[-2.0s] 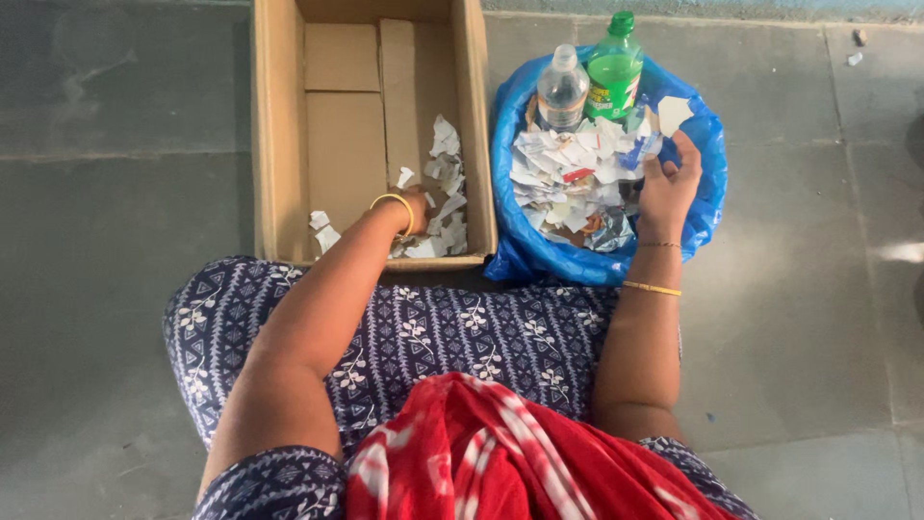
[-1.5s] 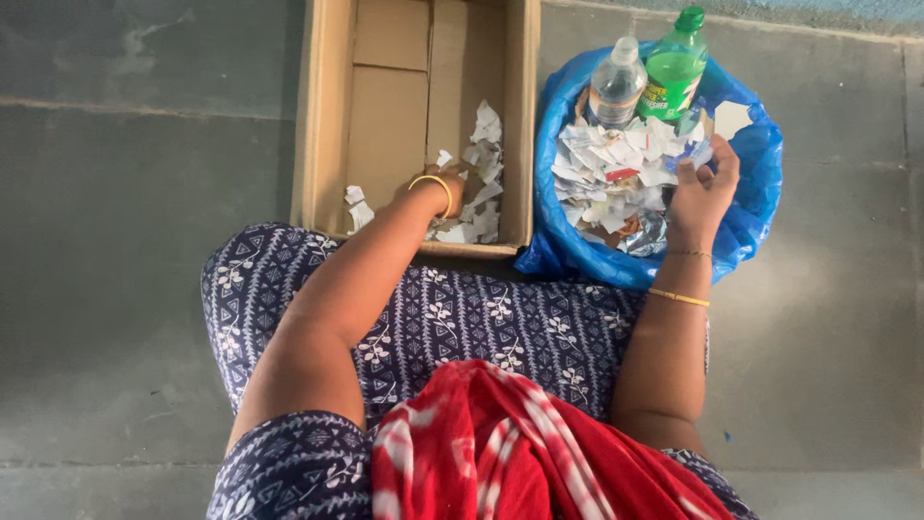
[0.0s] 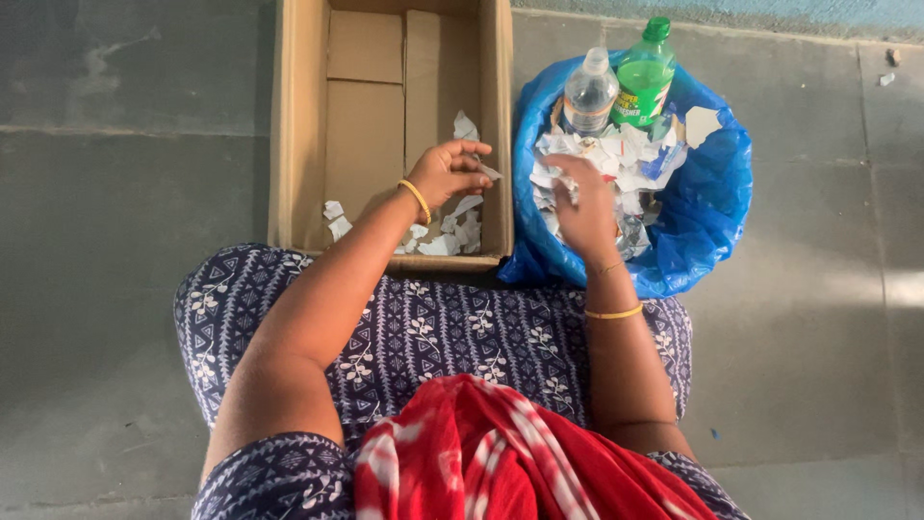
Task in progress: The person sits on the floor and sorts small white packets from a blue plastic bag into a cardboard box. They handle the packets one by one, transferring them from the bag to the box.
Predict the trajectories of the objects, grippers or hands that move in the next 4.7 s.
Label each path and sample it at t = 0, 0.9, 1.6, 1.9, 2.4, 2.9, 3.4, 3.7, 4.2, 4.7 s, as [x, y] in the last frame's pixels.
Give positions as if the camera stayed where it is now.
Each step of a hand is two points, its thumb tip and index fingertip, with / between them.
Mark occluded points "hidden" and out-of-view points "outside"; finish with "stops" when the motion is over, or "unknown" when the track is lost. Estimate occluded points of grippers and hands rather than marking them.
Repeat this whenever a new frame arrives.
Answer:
left hand: [482, 179]/[488, 153] [462, 236]/[461, 213] [468, 237]/[472, 208] [469, 238]/[474, 217] [469, 192]/[467, 187] [483, 182]/[488, 154] [460, 182]/[461, 167] [456, 191]/[458, 175] [450, 236]/[466, 229] [471, 186]/[466, 169]
right hand: [553, 183]/[547, 159] [598, 172]/[604, 147] [594, 170]/[596, 147] [592, 171]/[593, 148] [581, 173]/[580, 151] [503, 207]/[496, 191] [629, 171]/[639, 150] [644, 163]/[658, 141] [636, 156]/[645, 133] [611, 168]/[612, 148]

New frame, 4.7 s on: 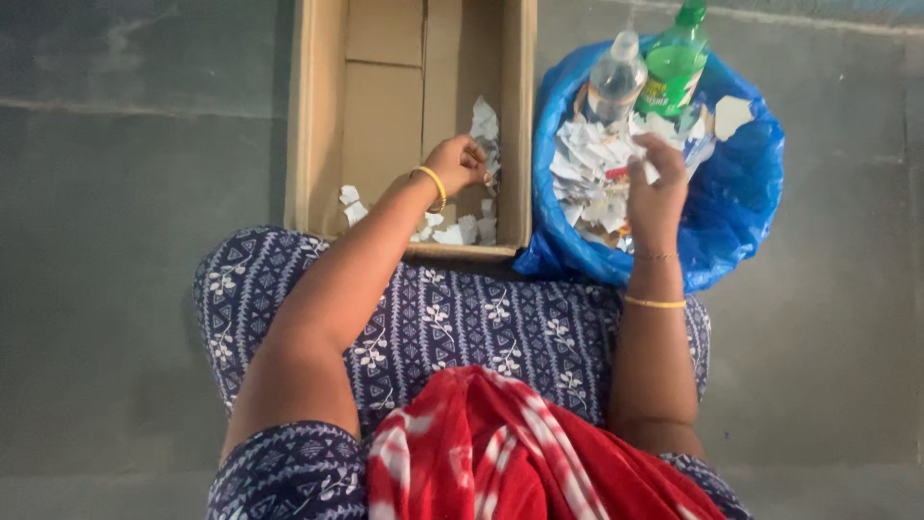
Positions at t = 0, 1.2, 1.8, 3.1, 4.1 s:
left hand: [487, 176]/[483, 159] [452, 233]/[476, 215] [449, 229]/[462, 216] [435, 187]/[433, 181] [430, 191]/[429, 184]
right hand: [633, 162]/[636, 142] [663, 159]/[667, 136] [649, 153]/[651, 132] [617, 160]/[604, 142] [650, 155]/[651, 135]

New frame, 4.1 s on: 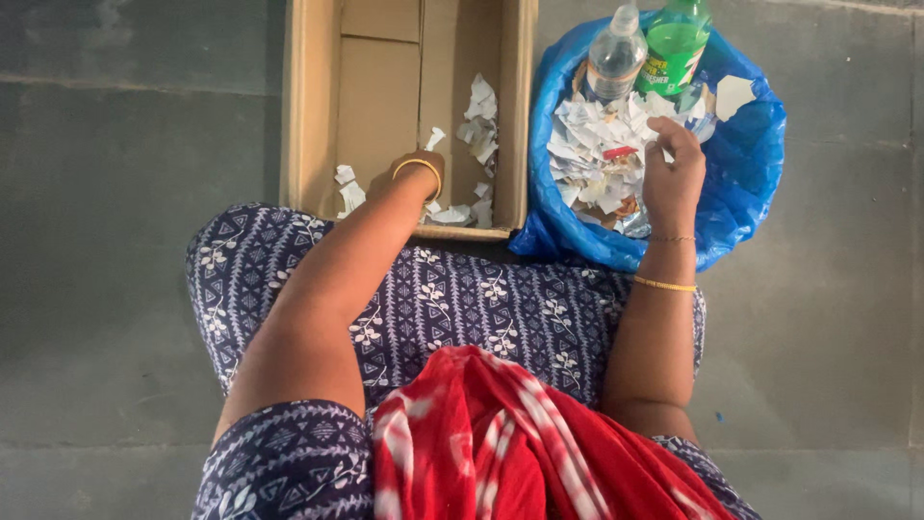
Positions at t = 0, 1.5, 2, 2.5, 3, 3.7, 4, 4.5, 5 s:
small white paper scrap: [435, 139] [435, 139] [435, 139] [479, 139] [524, 140] hidden hidden hidden hidden
clump of torn white paper: [481, 103] [481, 103] [481, 103] [481, 103] [481, 103] [481, 103] [488, 97] [498, 134] [482, 137]
left hand: [427, 180]/[426, 173] [441, 137]/[436, 113] [422, 149]/[438, 127] [448, 133]/[448, 129] [519, 152]/[525, 131] [483, 163]/[481, 95] [490, 173]/[498, 106] [488, 151]/[496, 123] [483, 145]/[479, 136]
right hand: [652, 145]/[654, 125] [641, 154]/[643, 127] [629, 154]/[627, 132] [624, 159]/[620, 136] [561, 175]/[544, 153] [641, 150]/[649, 119] [631, 153]/[636, 127] [620, 152]/[622, 129] [613, 154]/[616, 130]

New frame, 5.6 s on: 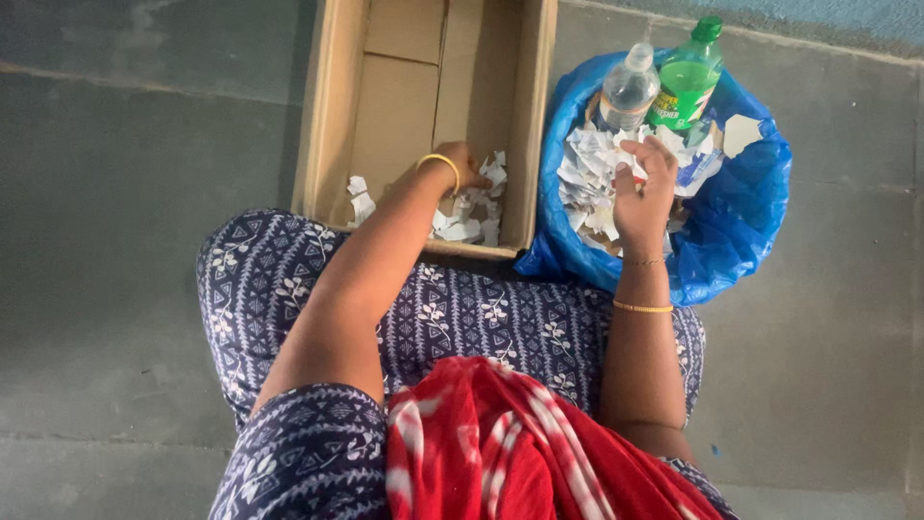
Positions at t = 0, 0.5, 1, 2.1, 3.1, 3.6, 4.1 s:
white paper scrap: hidden [506, 145] [539, 167] hidden hidden hidden hidden
left hand: [477, 183]/[466, 179] [507, 152]/[504, 135] [531, 170]/[545, 127] [519, 149]/[525, 127] [531, 168]/[538, 130] [477, 106]/[465, 91] [455, 161]/[463, 142]
right hand: [621, 169]/[624, 148] [599, 180]/[598, 160] [556, 195]/[548, 167] [605, 176]/[597, 155] [563, 190]/[549, 167] [669, 179]/[672, 144] [659, 188]/[657, 159]

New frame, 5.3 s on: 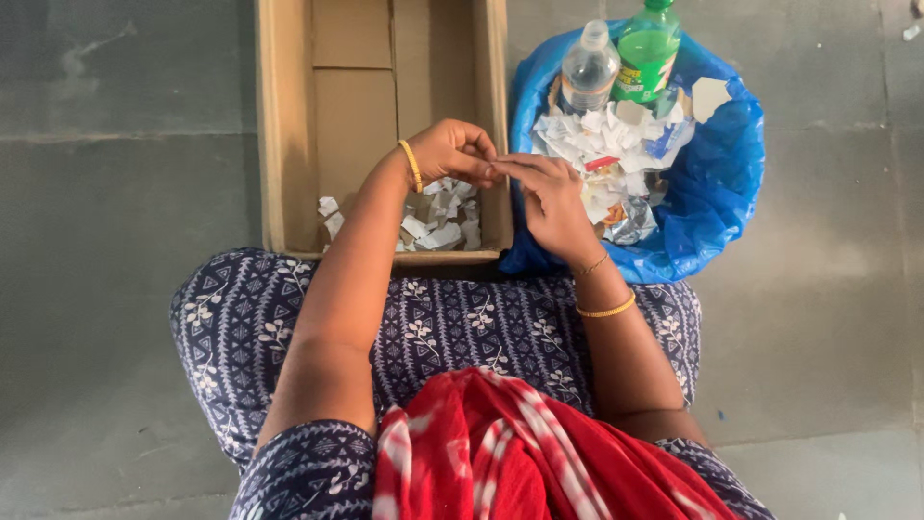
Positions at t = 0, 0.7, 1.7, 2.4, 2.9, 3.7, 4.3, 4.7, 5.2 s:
folded white paper scrap: hidden hidden [462, 169] [485, 162] [489, 171] hidden hidden hidden hidden
white paper scrap: hidden hidden hidden hidden hidden [476, 148] [490, 160] [505, 165] hidden
left hand: [489, 169]/[491, 161] [435, 127]/[433, 122] [450, 167]/[454, 153] [474, 164]/[476, 152] [480, 167]/[491, 157] [470, 153]/[476, 150] [481, 163]/[485, 154] [491, 168]/[497, 151] [450, 188]/[474, 188]
right hand: [528, 189]/[498, 166] [657, 151]/[679, 117] [616, 159]/[616, 131] [534, 182]/[526, 169] [507, 201]/[501, 183] [595, 170]/[598, 146] [585, 169]/[590, 138] [521, 194]/[506, 167] [618, 150]/[624, 121]

